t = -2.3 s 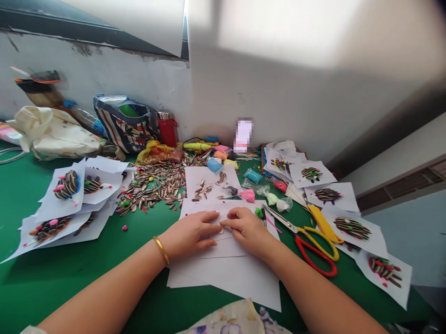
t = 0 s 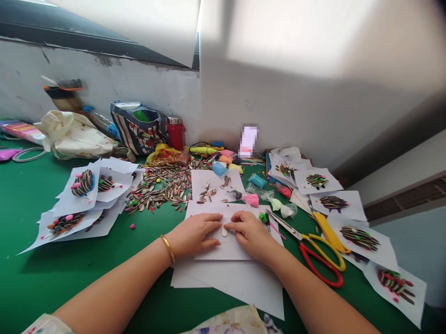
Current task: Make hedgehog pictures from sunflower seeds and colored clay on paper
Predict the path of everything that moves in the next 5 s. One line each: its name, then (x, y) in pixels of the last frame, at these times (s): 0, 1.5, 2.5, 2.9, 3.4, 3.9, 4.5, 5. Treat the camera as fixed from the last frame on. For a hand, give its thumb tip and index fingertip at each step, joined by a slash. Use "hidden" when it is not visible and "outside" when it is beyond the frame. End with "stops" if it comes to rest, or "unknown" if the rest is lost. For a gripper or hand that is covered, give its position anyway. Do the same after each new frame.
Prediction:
black pen: hidden hidden hidden hidden hidden hidden (269, 235) (279, 242)
right hand: (238, 230)/(224, 228) (243, 240)/(226, 233) (244, 237)/(229, 228) (244, 236)/(230, 227) (243, 235)/(229, 227) (241, 234)/(228, 227) (279, 231)/(274, 226) (290, 233)/(287, 233)

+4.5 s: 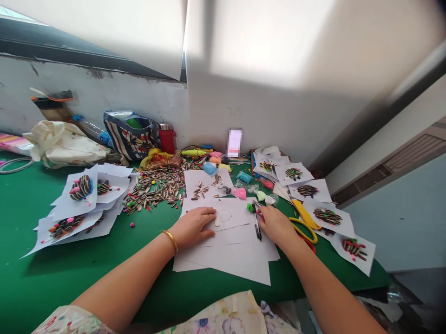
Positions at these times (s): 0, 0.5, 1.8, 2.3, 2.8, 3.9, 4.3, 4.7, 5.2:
pink clay sculpting tool: (260, 213) hidden (240, 201) (232, 211) (232, 211) (231, 215) (227, 215) (226, 216) (226, 219)
black pen: (256, 223) (264, 226) hidden (254, 209) stops
right hand: (264, 217)/(260, 214) (273, 218)/(271, 218) (243, 205)/(235, 199) (227, 214)/(224, 209) (229, 214)/(223, 215) (229, 216)/(226, 217) (226, 218)/(222, 219) (225, 217)/(222, 219) (223, 222)/(220, 225)

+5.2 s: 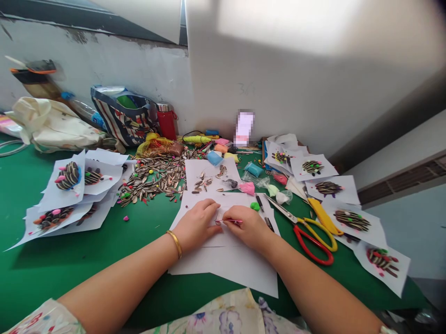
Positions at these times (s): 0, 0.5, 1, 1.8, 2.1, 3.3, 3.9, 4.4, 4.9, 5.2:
pink clay sculpting tool: (229, 221) (230, 219) (231, 217) (235, 213) (235, 212) (232, 215) (233, 215) stops
left hand: (219, 227)/(221, 208) (222, 222)/(222, 207) (221, 223)/(222, 207) (219, 224)/(217, 219) (217, 221)/(213, 223) (216, 220)/(220, 219) (217, 221)/(220, 221) (216, 222)/(219, 221) (216, 224)/(221, 221) (218, 226)/(222, 223)
right hand: (226, 221)/(222, 224) (228, 219)/(224, 222) (232, 217)/(229, 222) (232, 215)/(231, 218) (232, 214)/(232, 217) (231, 217)/(229, 220) (230, 217)/(227, 219) (231, 214)/(229, 218) stops

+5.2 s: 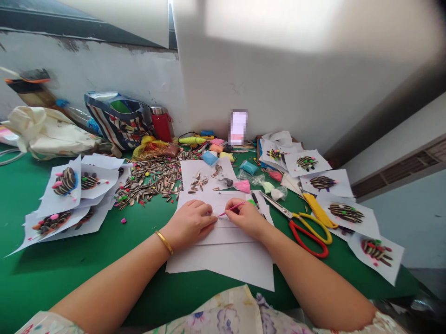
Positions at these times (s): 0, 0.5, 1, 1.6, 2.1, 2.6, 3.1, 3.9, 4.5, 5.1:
pink clay sculpting tool: (230, 211) (230, 211) (230, 212) (228, 212) (229, 220) (220, 230) (229, 214) stops
left hand: (213, 224)/(218, 222) (210, 222)/(217, 217) (212, 219)/(209, 216) (213, 216)/(210, 217) (212, 216)/(211, 217) (211, 216)/(211, 218) (215, 217)/(211, 215) (209, 225)/(216, 217) stops
right hand: (228, 212)/(227, 215) (228, 212)/(227, 215) (226, 215)/(225, 217) (227, 214)/(224, 217) (224, 220)/(220, 223) (213, 230)/(219, 230) (222, 213)/(224, 218) stops

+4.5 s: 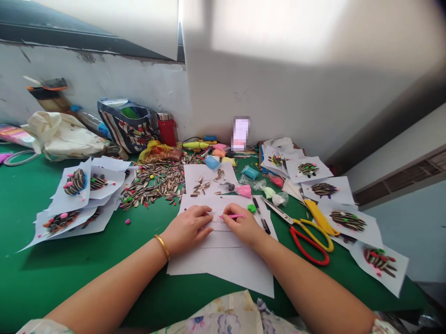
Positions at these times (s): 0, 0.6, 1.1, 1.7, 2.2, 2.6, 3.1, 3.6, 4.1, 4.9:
pink clay sculpting tool: (232, 216) (232, 216) (232, 217) (231, 221) (232, 220) (231, 220) (231, 219) (227, 223) stops
left hand: (210, 229)/(215, 220) (211, 226)/(217, 221) (209, 222)/(217, 217) (207, 223)/(214, 222) (202, 216)/(207, 216) (203, 221)/(204, 224) (209, 223)/(212, 224) (208, 221)/(213, 214) (208, 221)/(212, 213) (208, 220)/(211, 221)
right hand: (224, 216)/(225, 219) (224, 216)/(224, 219) (224, 216)/(224, 218) (227, 221)/(224, 223) (228, 221)/(224, 223) (227, 220)/(224, 222) (226, 220)/(223, 221) (222, 224)/(219, 224) (220, 226)/(217, 228) (221, 222)/(219, 224)

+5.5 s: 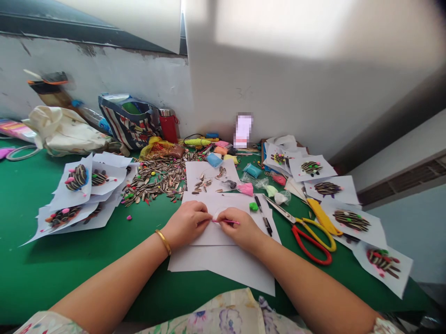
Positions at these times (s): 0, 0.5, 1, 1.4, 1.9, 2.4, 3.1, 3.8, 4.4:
pink clay sculpting tool: (226, 222) (226, 221) (226, 221) (225, 221) (226, 221) (232, 217) (233, 213) (232, 213) (229, 219)
right hand: (223, 222)/(216, 223) (223, 223)/(218, 222) (224, 222)/(219, 224) (224, 222)/(220, 224) (225, 222)/(220, 225) (229, 217)/(227, 218) (229, 215)/(227, 216) (229, 213)/(227, 214) (226, 219)/(221, 222)

